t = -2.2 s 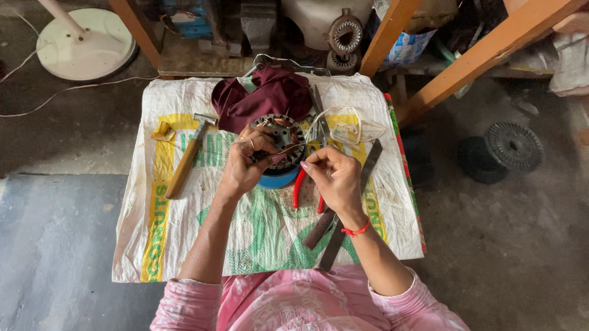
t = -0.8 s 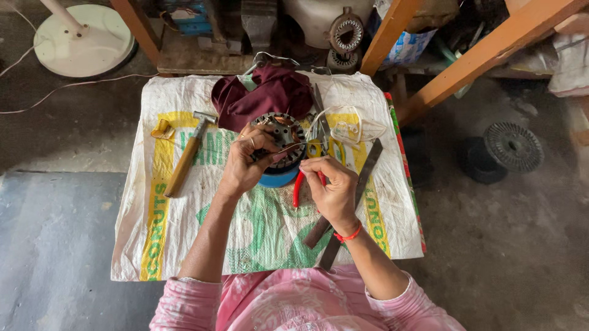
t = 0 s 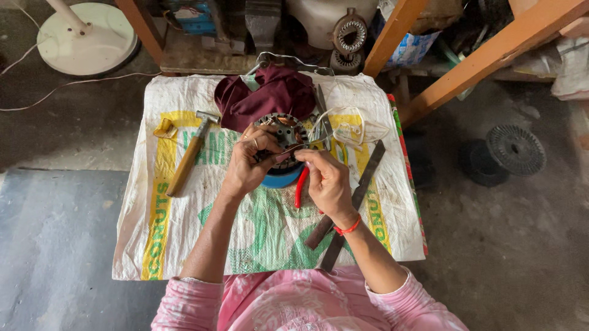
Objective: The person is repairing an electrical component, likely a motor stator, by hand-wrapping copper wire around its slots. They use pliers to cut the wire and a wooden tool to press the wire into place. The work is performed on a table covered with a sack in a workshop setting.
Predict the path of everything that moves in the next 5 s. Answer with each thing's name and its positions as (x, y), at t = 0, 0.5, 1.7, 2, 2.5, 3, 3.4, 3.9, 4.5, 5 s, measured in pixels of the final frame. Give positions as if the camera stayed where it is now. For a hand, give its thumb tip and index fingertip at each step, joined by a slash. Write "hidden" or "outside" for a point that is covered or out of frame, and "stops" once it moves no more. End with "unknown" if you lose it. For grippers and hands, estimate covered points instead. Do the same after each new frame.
thin white string: (304, 144) (304, 146) (301, 147) (303, 149) (301, 149) (300, 146) (315, 127) (337, 181) (298, 147) (299, 146)
right hand: (309, 159)/(300, 155) (303, 158)/(306, 155) (307, 140)/(304, 123) (299, 137)/(291, 117) (294, 139)/(290, 127) (289, 119)/(293, 106) (346, 49)/(361, 45) (499, 89)/(502, 93) (302, 150)/(306, 141) (306, 143)/(312, 143)

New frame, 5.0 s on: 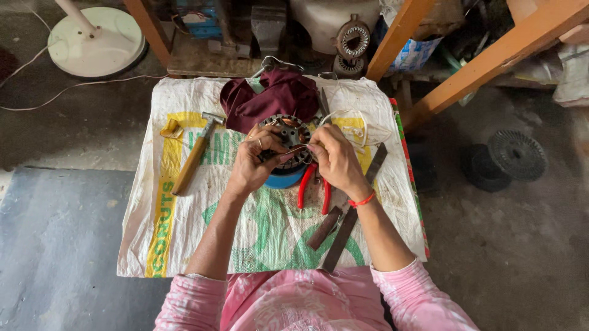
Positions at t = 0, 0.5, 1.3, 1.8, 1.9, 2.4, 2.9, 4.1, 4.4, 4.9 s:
thin white string: (303, 146) (306, 143) (305, 146) (305, 143) (305, 141) (306, 146) (308, 148) (292, 172) (296, 173) (303, 161)
right hand: (310, 143)/(316, 143) (320, 138)/(322, 139) (312, 149)/(313, 153) (316, 144)/(317, 153) (316, 144)/(317, 153) (318, 149)/(318, 155) (321, 148)/(322, 155) (276, 196)/(283, 194) (287, 206)/(296, 199) (314, 161)/(315, 162)

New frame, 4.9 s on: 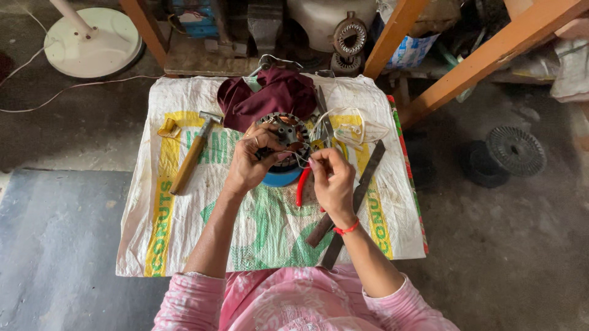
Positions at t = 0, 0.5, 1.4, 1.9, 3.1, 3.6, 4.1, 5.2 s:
thin white string: (301, 159) (305, 152) (305, 151) (307, 149) (339, 152) (347, 165) (352, 172) (358, 176)
right hand: (311, 158)/(313, 159) (317, 148)/(320, 147) (313, 151)/(313, 144) (320, 144)/(322, 143) (399, 152)/(390, 152) (478, 198)/(435, 188) (505, 214)/(436, 192) (502, 249)/(447, 225)

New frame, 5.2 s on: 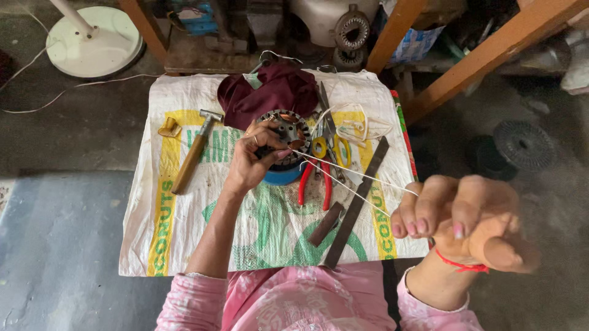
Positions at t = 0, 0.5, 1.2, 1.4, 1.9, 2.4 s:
thin white string: (357, 174) (323, 169) (301, 149) stops
right hand: (507, 250)/(448, 224) (350, 183)/(354, 171) (314, 153)/(322, 122) (307, 138)/(300, 128) (323, 143)/(325, 139) (306, 163)/(321, 128)

